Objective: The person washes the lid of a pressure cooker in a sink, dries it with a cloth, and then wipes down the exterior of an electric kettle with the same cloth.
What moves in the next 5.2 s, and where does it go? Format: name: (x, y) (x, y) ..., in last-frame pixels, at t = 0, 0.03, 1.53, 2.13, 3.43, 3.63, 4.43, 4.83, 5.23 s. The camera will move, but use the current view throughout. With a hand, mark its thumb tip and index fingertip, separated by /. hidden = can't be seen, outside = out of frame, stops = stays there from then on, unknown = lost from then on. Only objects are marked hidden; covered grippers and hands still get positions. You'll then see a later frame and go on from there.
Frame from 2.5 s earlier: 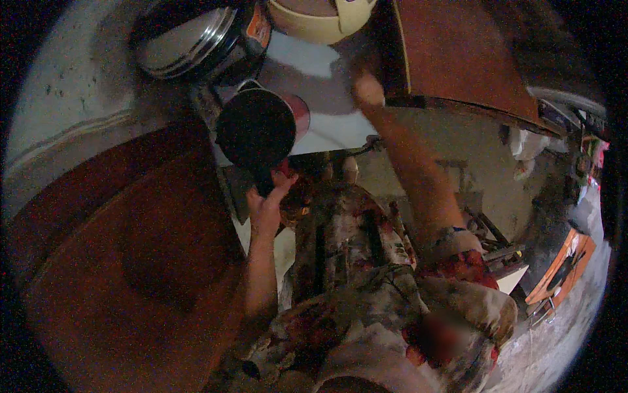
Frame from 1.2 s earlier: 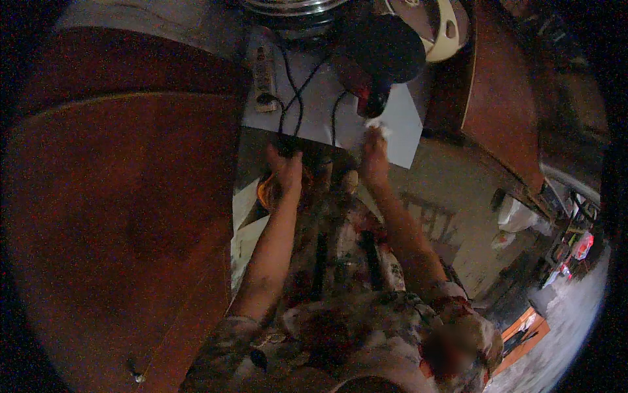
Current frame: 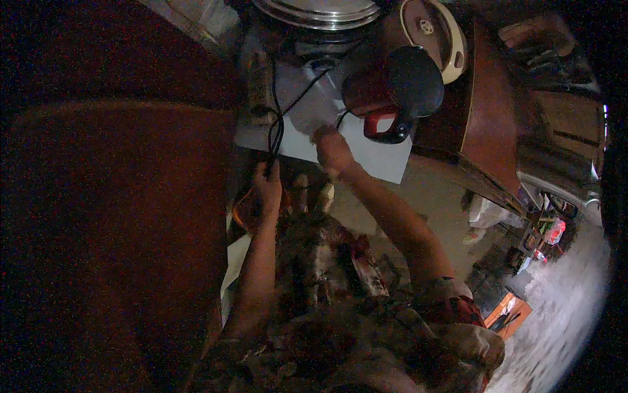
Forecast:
crumpled white cloth: (320, 133) (320, 124) (354, 127) (339, 107) (262, 140) (265, 136) (276, 121) (264, 160) (322, 166)
bunch of black power cords: (276, 136) (275, 136) (291, 172) (306, 139) (294, 152) (311, 152) (344, 146) (317, 153) (289, 160)
left hand: (277, 161)/(264, 161) (277, 162)/(265, 163) (290, 194)/(287, 195) (310, 160)/(301, 159) (297, 174)/(291, 171) (318, 175)/(310, 168) (357, 183)/(351, 171) (328, 195)/(321, 185) (293, 188)/(284, 179)
right hand: (324, 141)/(317, 126) (324, 141)/(318, 125) (344, 150)/(346, 138) (327, 129)/(331, 114) (276, 160)/(270, 149) (321, 170)/(318, 158) (276, 145)/(273, 128) (282, 174)/(270, 163) (324, 169)/(320, 165)

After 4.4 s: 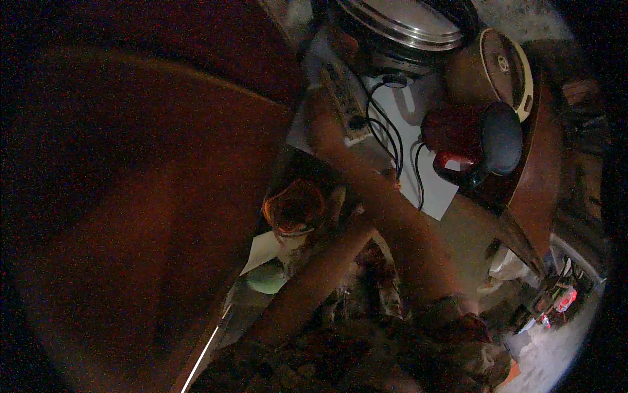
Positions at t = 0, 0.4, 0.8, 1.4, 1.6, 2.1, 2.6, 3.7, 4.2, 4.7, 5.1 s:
red electric kettle with black lid: (471, 139) (471, 139) (471, 139) (471, 139) (471, 139) (471, 139) (471, 139) (471, 139) (372, 161) (348, 207) (339, 209)
crumpled white cloth: (313, 89) (288, 134) (357, 159) (353, 116) (398, 140) (369, 150) (422, 207) (391, 191) (416, 156) (428, 135) (404, 215)
bunch of black power cords: (391, 142) (356, 143) (320, 144) (337, 138) (335, 132) (326, 125) (299, 154) stops
black kettle cord: (418, 175) (418, 175) (418, 175) (418, 175) (418, 175) (418, 175) (409, 174) (301, 144) hidden hidden hidden
left hand: (394, 193)/(390, 176) (355, 197)/(350, 183) (316, 176)/(308, 164) (328, 171)/(316, 161) (327, 158)/(318, 149) (309, 149)/(300, 139) (374, 161)/(370, 146) (296, 145)/(286, 129) (334, 197)/(329, 182) (318, 226)/(307, 210) (315, 222)/(304, 210)
right hand: (307, 119)/(307, 97) (306, 157)/(295, 140) (358, 164)/(356, 158) (356, 131)/(351, 119) (392, 148)/(394, 134) (364, 165)/(365, 152) (427, 212)/(432, 204) (391, 202)/(396, 193) (403, 174)/(413, 159) (412, 155)/(421, 139) (399, 221)/(404, 209)

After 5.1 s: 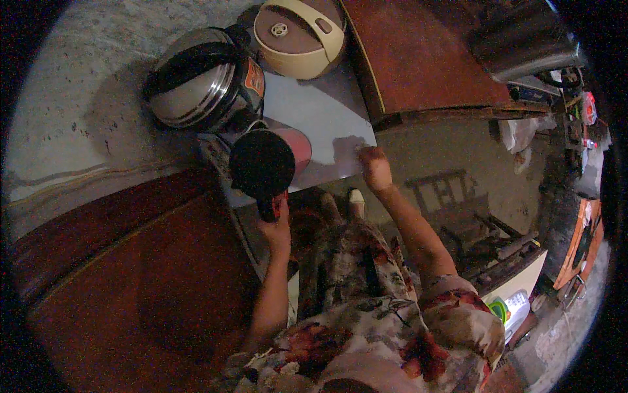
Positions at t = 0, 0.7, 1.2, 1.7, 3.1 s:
red electric kettle with black lid: (269, 163) (276, 115) (270, 106) (270, 106) hidden
crumpled white cloth: (361, 151) (373, 144) (319, 144) (440, 197) (532, 226)
left hand: (280, 198)/(269, 197) (284, 163)/(274, 168) (294, 228)/(287, 224) (313, 247)/(307, 246) (529, 163)/(521, 165)
right hand: (362, 159)/(356, 146) (370, 167)/(368, 153) (329, 164)/(322, 154) (454, 198)/(444, 191) (534, 235)/(533, 226)

